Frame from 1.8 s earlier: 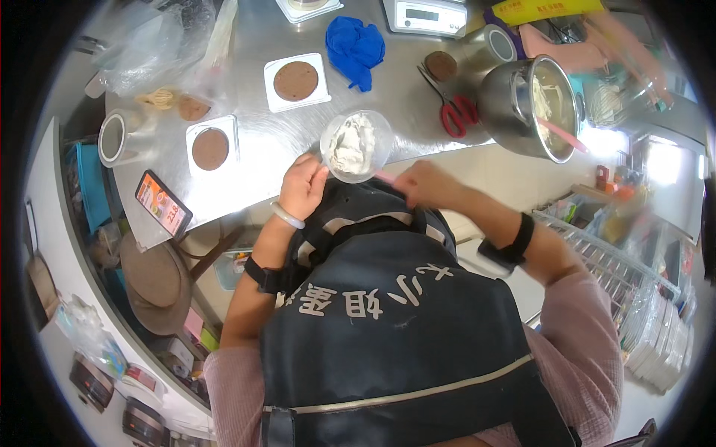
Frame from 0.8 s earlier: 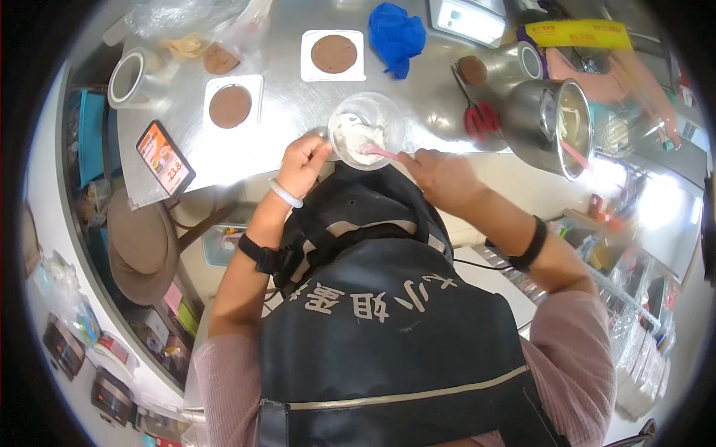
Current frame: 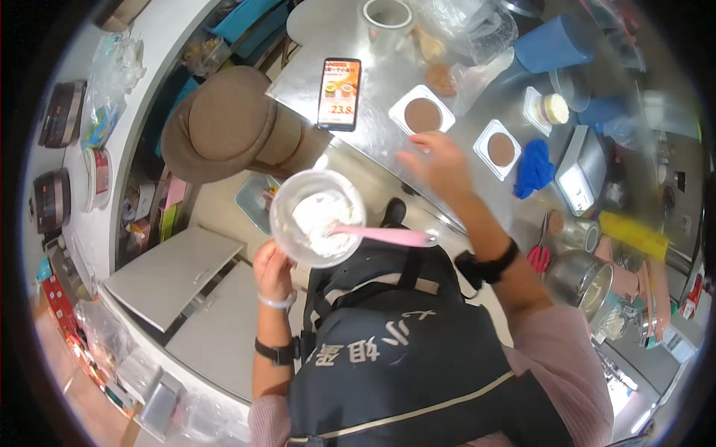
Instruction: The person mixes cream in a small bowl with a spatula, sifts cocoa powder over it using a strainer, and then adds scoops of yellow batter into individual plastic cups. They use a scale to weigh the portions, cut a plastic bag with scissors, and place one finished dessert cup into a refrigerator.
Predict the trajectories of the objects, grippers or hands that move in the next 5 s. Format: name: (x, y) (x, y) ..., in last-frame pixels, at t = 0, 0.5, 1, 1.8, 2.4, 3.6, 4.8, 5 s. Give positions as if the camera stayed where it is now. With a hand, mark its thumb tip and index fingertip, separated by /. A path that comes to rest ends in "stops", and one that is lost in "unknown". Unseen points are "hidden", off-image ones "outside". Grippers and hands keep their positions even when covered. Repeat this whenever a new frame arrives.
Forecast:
clear plastic measuring cup of cream: (318, 218) (237, 232) (222, 201) (147, 204) (117, 223) (106, 248) (90, 251) (91, 252)
small pink spatula: (373, 234) (284, 251) (268, 221) (150, 198) (113, 230) (110, 247) (94, 246) (94, 247)
small metal strainer: hidden hidden hidden (90, 190) (90, 190) (96, 169) (72, 239) (72, 243)
left hand: (278, 247)/(290, 255) (204, 255)/(219, 260) (190, 224)/(203, 230) (141, 236)/(145, 246) (122, 252)/(130, 253) (113, 274)/(115, 271) (100, 271)/(107, 274) (101, 272)/(107, 275)
right hand: (402, 158)/(413, 140) (329, 125)/(348, 99) (248, 176)/(256, 173) (159, 203)/(158, 188) (111, 230)/(119, 236) (101, 160)/(103, 154) (77, 244)/(77, 235) (76, 248)/(76, 237)

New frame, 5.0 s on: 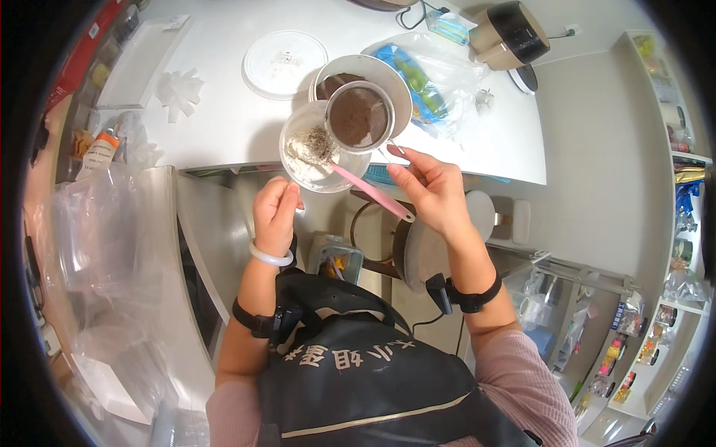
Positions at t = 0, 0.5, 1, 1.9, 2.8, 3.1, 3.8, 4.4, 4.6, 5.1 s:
clear plastic measuring cup of cream: (321, 150) (317, 149) (320, 149) (323, 144) (327, 131) (327, 137) (459, 323) (470, 411) (474, 411) (500, 405)
small pink spatula: (364, 187) (364, 187) (367, 186) (368, 183) (366, 171) (362, 183) (460, 340) (459, 427) (465, 426) (491, 415)
small metal strainer: (359, 116) (356, 118) (351, 123) (362, 114) (382, 82) (370, 97) hidden hidden hidden hidden
large pink spatula: hidden hidden hidden hidden hidden hidden hidden outside outside (463, 442)
left hand: (295, 186)/(296, 203) (296, 185)/(297, 201) (298, 184)/(299, 200) (299, 182)/(300, 197) (297, 170)/(302, 184) (291, 176)/(296, 191) (420, 321)/(410, 328) (453, 395)/(446, 398) (462, 394)/(456, 396) (494, 388)/(488, 390)
right hand: (391, 169)/(391, 150) (390, 170)/(391, 150) (389, 173)/(388, 154) (397, 161)/(396, 143) (403, 127)/(400, 122) (388, 116)/(396, 110) (463, 362)/(467, 349) (464, 440)/(464, 438) outside outside

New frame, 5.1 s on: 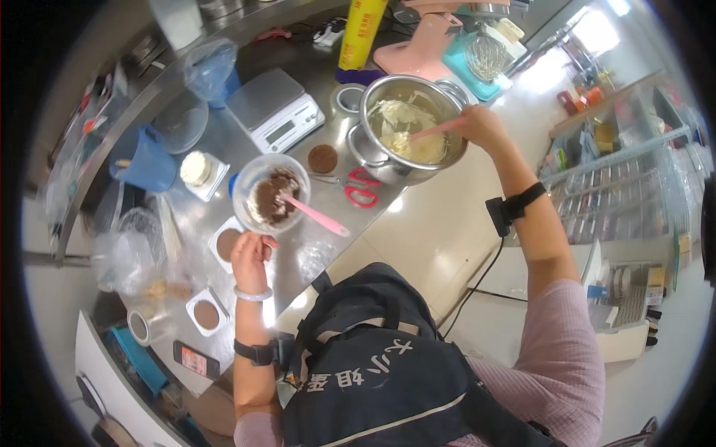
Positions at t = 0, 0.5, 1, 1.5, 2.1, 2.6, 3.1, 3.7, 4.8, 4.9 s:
clear plastic measuring cup of cream: (271, 194) (256, 96) (257, 90) (257, 90) (257, 90) (257, 90) (257, 90) (257, 90) (302, 233) (307, 240)
small pink spatula: (310, 211) (284, 92) (282, 83) (284, 77) (284, 77) (284, 77) (284, 77) (284, 77) (340, 231) (343, 233)
large pink spatula: (433, 132) (451, 103) (457, 124) (417, 91) (275, 87) (276, 95) (279, 91) (379, 55) (441, 141) (441, 141)
left hand: (250, 232)/(263, 241) (231, 131)/(237, 136) (236, 122)/(241, 126) (233, 143)/(234, 145) (225, 205)/(230, 204) (230, 201)/(237, 200) (231, 202)/(237, 201) (227, 158)/(224, 150) (302, 269)/(312, 276) (305, 272)/(314, 280)
right hand: (455, 124)/(460, 111) (482, 119)/(480, 120) (486, 134)/(494, 144) (467, 135)/(454, 135) (301, 127)/(304, 108) (298, 128)/(301, 111) (305, 127)/(305, 108) (414, 107)/(416, 88) (340, 238)/(340, 242) (343, 239)/(339, 241)

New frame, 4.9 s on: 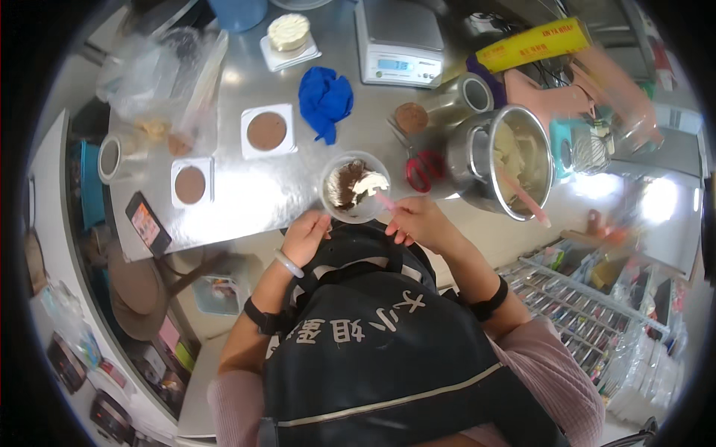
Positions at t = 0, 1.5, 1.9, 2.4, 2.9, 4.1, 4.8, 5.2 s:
small pink spatula: (383, 200) (378, 180) (376, 184) (395, 200) (389, 205) (357, 209) (373, 190) (373, 203)
right hand: (390, 212)/(381, 208) (397, 201)/(387, 191) (392, 199)/(384, 192) (413, 206)/(429, 219) (407, 214)/(411, 210) (376, 227)/(377, 220) (383, 208)/(384, 205) (391, 220)/(394, 220)

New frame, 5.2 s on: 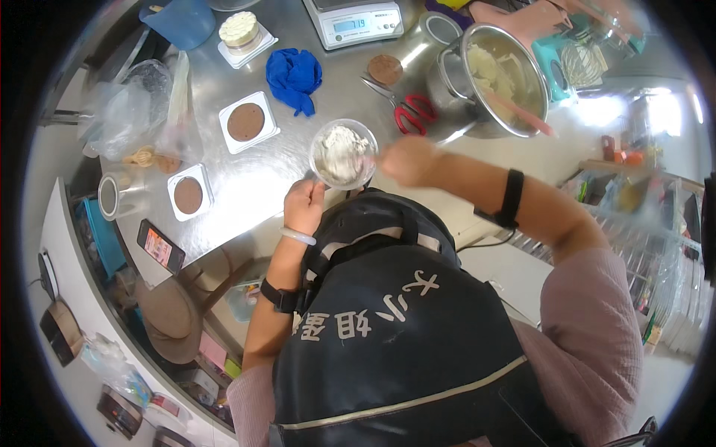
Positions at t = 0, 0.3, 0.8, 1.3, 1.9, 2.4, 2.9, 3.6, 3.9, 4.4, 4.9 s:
clear plastic measuring cup of cream: (343, 154) (345, 156) (339, 153) (336, 153) (341, 159) (337, 159) (329, 161) stops
small pink spatula: (369, 161) (379, 168) (368, 159) (364, 149) (379, 146) (343, 136) (357, 159) (374, 172) (357, 176) (367, 176) (373, 149)
right hand: (388, 168)/(392, 169) (393, 179)/(392, 184) (384, 174)/(377, 172) (366, 160)/(372, 169) (396, 157)/(391, 152) (374, 157)/(376, 153) (369, 173)/(376, 177) (386, 179)/(392, 180) (376, 181)/(381, 175) (386, 183)/(385, 188) (392, 166)/(401, 166)

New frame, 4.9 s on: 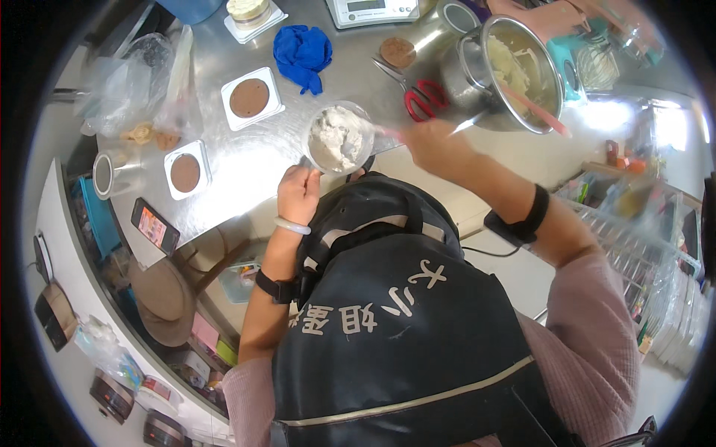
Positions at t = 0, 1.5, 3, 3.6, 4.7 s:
clear plastic measuring cup of cream: (339, 137) (360, 89) stops
small pink spatula: (385, 131) (404, 112) stops
steel mixing bowl of yellow cream: (506, 75) (521, 69) (529, 56) stops
roll of clear plastic film: (446, 27) (446, 27) outside (440, 206) (428, 158)
red-handled scissors: (415, 93) (415, 93) (426, 93) (459, 97) (438, 59)
left hand: (318, 172)/(312, 182) (314, 92)/(304, 84) outside (409, 207)/(405, 168) (405, 159)/(391, 145)
right hand: (403, 150)/(412, 151) (561, 92)/(579, 81) (444, 121)/(447, 110) (462, 120)/(467, 109) (446, 150)/(439, 123)

